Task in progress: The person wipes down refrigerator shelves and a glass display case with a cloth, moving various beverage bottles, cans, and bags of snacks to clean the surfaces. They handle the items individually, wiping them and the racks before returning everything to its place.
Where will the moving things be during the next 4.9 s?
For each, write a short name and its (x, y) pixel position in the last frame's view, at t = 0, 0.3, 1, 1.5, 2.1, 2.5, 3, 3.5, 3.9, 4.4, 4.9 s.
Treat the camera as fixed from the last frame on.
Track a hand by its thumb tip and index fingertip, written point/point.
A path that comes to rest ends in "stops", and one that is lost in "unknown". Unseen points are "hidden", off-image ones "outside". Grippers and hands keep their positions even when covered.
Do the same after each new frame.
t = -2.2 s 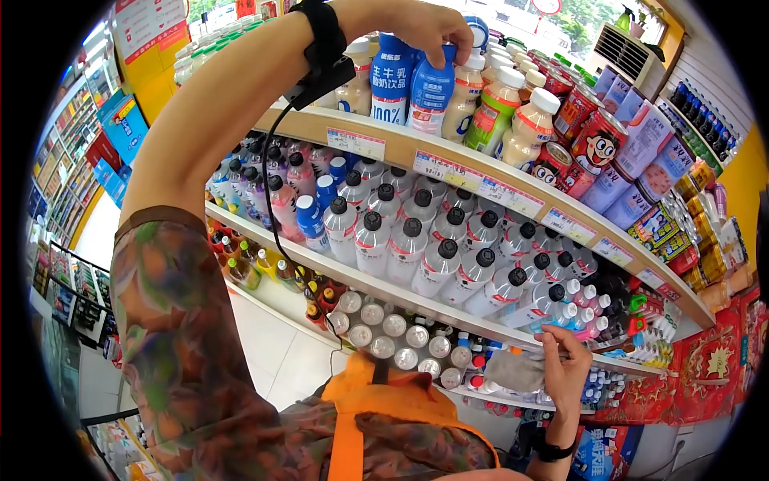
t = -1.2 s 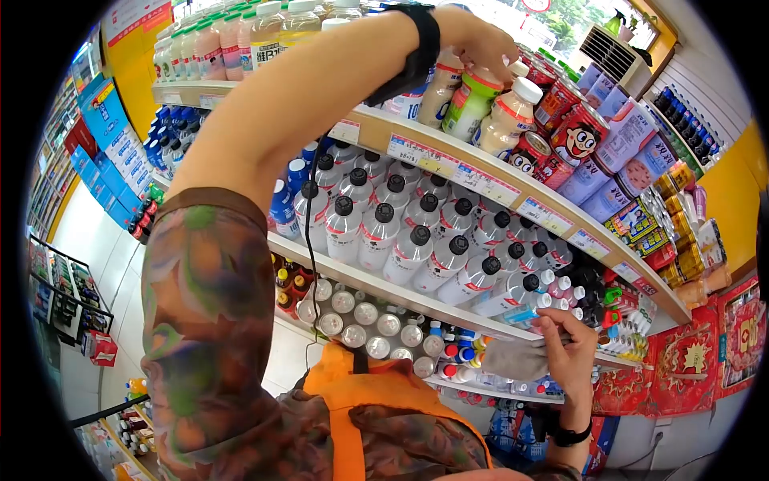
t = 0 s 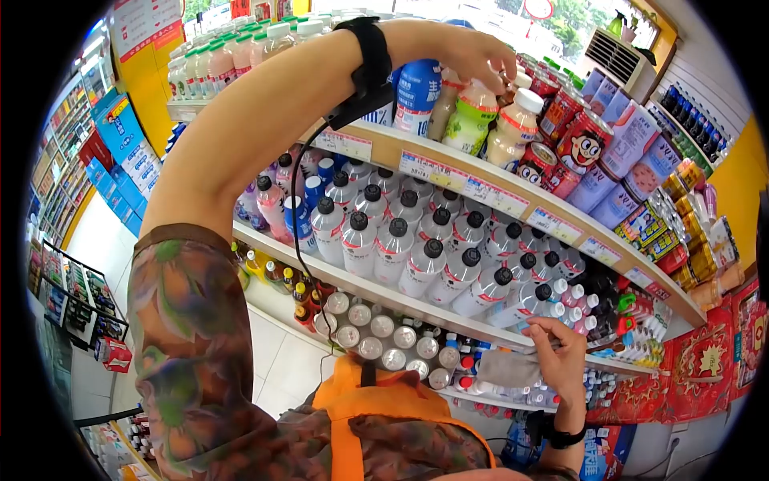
gray cleaning cloth: (508, 369) (514, 373) (526, 374) (474, 366) (441, 353) (479, 347) (500, 274) hidden hidden hidden hidden
blue and white yogurt drink bottle: (458, 25) (451, 3) outside (324, 54) (324, 66) (402, 59) (430, 66) (423, 295) (495, 428) outside hidden
left hand: (501, 81)/(509, 74) (490, 38)/(475, 11) outside outside (369, 76)/(321, 24) (429, 58)/(389, 11) (459, 71)/(425, 19) (478, 312)/(422, 183) (489, 424)/(529, 408) outside unknown
right hand: (534, 329)/(532, 322) (541, 333)/(537, 329) (555, 336)/(551, 333) (500, 321)/(497, 315) (464, 308)/(463, 302) (497, 309)/(494, 302) (526, 211)/(528, 187) (422, 297)/(454, 206) (444, 413)/(479, 385) outside unknown

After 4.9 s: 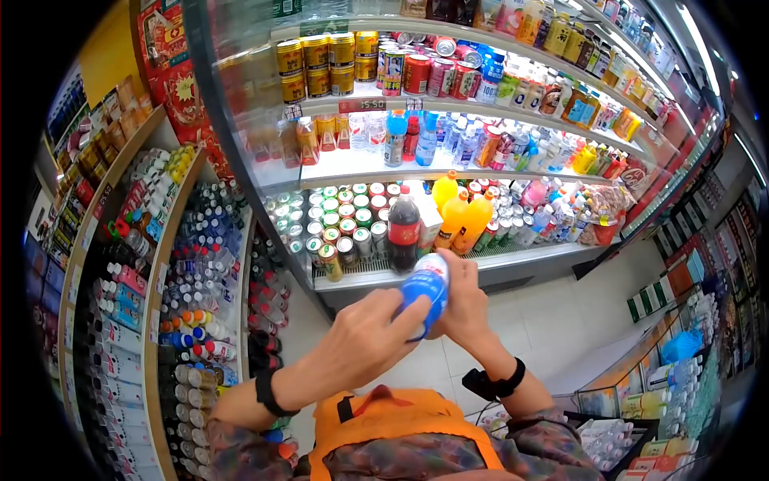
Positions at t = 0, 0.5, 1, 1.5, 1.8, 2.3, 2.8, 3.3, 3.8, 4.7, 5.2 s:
gray cleaning cloth: hidden (482, 235) (492, 188) (542, 164) (543, 152) (521, 134) (441, 165) (279, 246) (182, 249) (146, 243) (176, 246)
blue and white yogurt drink bottle: (423, 293) (482, 166) (498, 125) (538, 131) (535, 123) (511, 100) (454, 130) (234, 222) (141, 201) (137, 211) (161, 227)
red herbal tea can with yellow lettering: (445, 48) (445, 48) (445, 48) (444, 46) (446, 47) (442, 67) (321, 152) (93, 228) (77, 191) (81, 188) hidden
left hand: (413, 337)/(427, 304) (470, 201)/(491, 170) (497, 147)/(513, 137) (461, 47)/(438, 43) (452, 38)/(430, 42) (418, 61)/(421, 66) (286, 152)/(282, 153) (90, 232)/(90, 237) (88, 190)/(66, 194) (89, 188)/(75, 181) (106, 169)/(109, 167)
right hand: (425, 292)/(445, 249) (506, 174)/(496, 158) (519, 141)/(504, 142) (562, 136)/(534, 124) (558, 127)/(529, 115) (533, 103)/(508, 93) (454, 126)/(408, 129) (265, 197)/(229, 212) (153, 175)/(148, 205) (137, 203)/(146, 202) (165, 224)/(167, 219)

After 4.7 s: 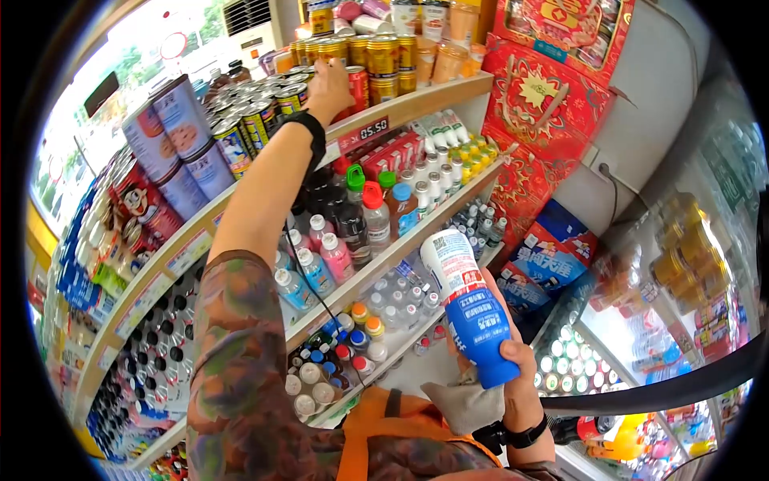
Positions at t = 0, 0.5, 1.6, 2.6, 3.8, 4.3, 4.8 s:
gray cleaning cloth: (466, 404) (514, 467) hidden hidden outside outside outside
blue and white yogurt drink bottle: (471, 308) (505, 403) hidden hidden (682, 473) outside outside
red milk can with cartoon face: (742, 350) (742, 350) (742, 350) (741, 333) (728, 398) outside outside
left hand: (353, 99)/(333, 67) (481, 194)/(483, 189) unknown
right hand: (505, 347)/(478, 279) (528, 437)/(506, 366) unknown

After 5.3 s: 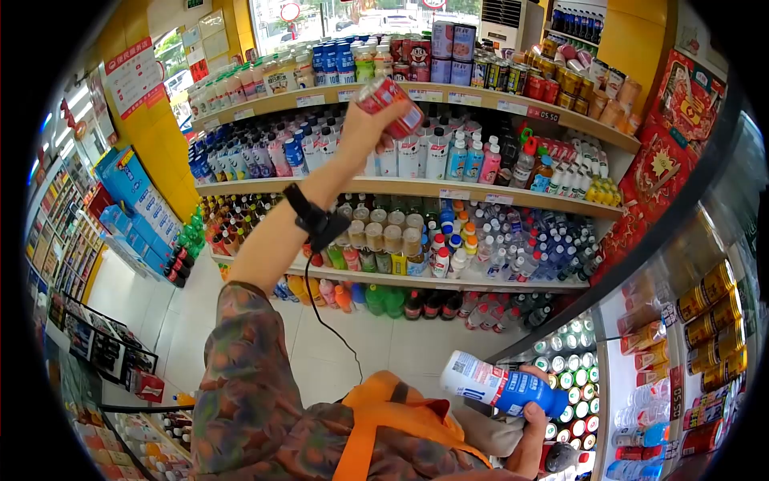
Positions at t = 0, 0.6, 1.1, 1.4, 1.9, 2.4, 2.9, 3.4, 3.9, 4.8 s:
gray cleaning cloth: (487, 430) (457, 286) (443, 251) (445, 257) (453, 275) (498, 247) (502, 259) (487, 262) (463, 276) (456, 319)
blue and white yogurt drink bottle: (502, 387) (482, 260) (469, 230) (471, 236) (482, 256) (528, 229) (534, 235) (520, 237) (499, 245) (490, 284)
red milk can with cartoon face: (390, 108) (392, 29) (403, 46) (404, 47) (397, 49) (392, 50) (394, 51) (396, 51) (399, 52) (388, 50)
left hand: (408, 104)/(395, 104) (403, 29)/(381, 20) (411, 46)/(400, 34) (412, 51)/(395, 33) (408, 37)/(408, 42) (399, 33)/(397, 38) (434, 53)/(433, 57) (438, 56)/(440, 55) (399, 41)/(401, 33) (451, 150)/(453, 152)
right hand: (528, 404)/(525, 369) (499, 256)/(504, 259) (484, 225)/(492, 236) (484, 231)/(494, 241) (492, 259)/(502, 261) (537, 233)/(548, 235) (538, 237)/(552, 241) (523, 243)/(542, 245) (514, 243)/(524, 251) (488, 278)/(497, 282)

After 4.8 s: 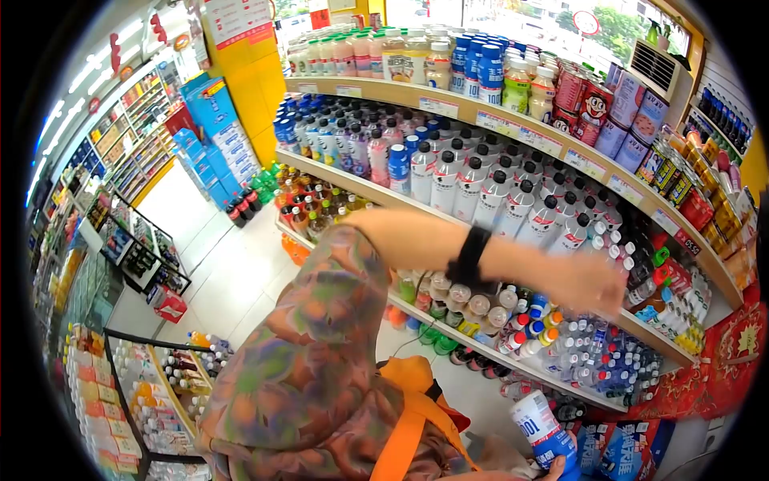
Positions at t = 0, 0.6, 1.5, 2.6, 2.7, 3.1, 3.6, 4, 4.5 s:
gray cleaning cloth: (495, 455) outside outside hidden hidden hidden hidden hidden hidden
blue and white yogurt drink bottle: (547, 437) (494, 464) outside hidden hidden hidden hidden hidden hidden
left hand: (607, 315)/(605, 309) outside/(477, 465) outside unknown
right hand: (549, 436)/(554, 433) (504, 473)/(517, 459) unknown

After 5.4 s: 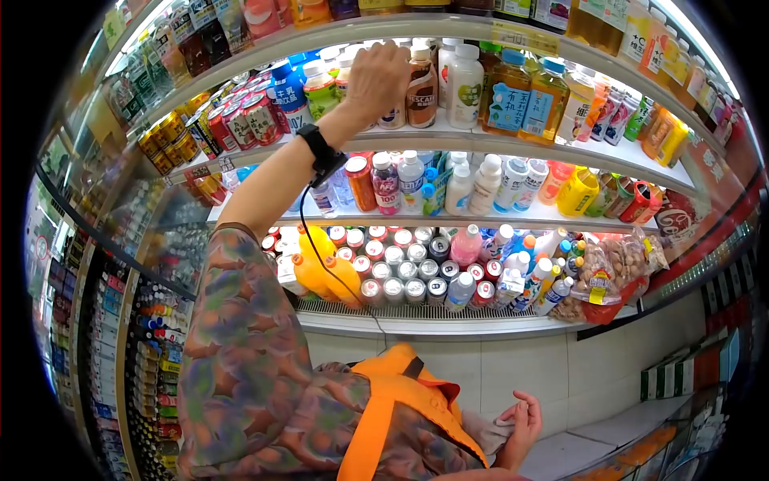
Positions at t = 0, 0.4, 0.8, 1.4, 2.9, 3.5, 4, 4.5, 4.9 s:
gray cleaning cloth: (485, 432) (476, 405) (466, 370) (467, 400) hidden hidden (454, 383) (475, 333) (465, 328)
beige drink bottle with white cap: (392, 102) (389, 91) (421, 253) (471, 367) (459, 369) (468, 368) (471, 344) (494, 277) (471, 268)
white coconut drink bottle: hidden hidden (372, 71) (392, 83) (395, 97) stops
left hand: (408, 67)/(406, 57) (405, 65)/(381, 56) (418, 232)/(420, 196) (404, 90)/(408, 76) (389, 70)/(413, 54) (367, 98)/(374, 89) (403, 148)/(407, 143) (454, 252)/(461, 257) (456, 295)/(468, 266)
right hand: (523, 401)/(517, 394) (507, 369)/(502, 364) (478, 335)/(488, 313) (454, 371)/(475, 346) (441, 375)/(461, 355) (448, 371)/(468, 353) (447, 348)/(473, 324) (497, 261)/(496, 260) (474, 259)/(474, 256)

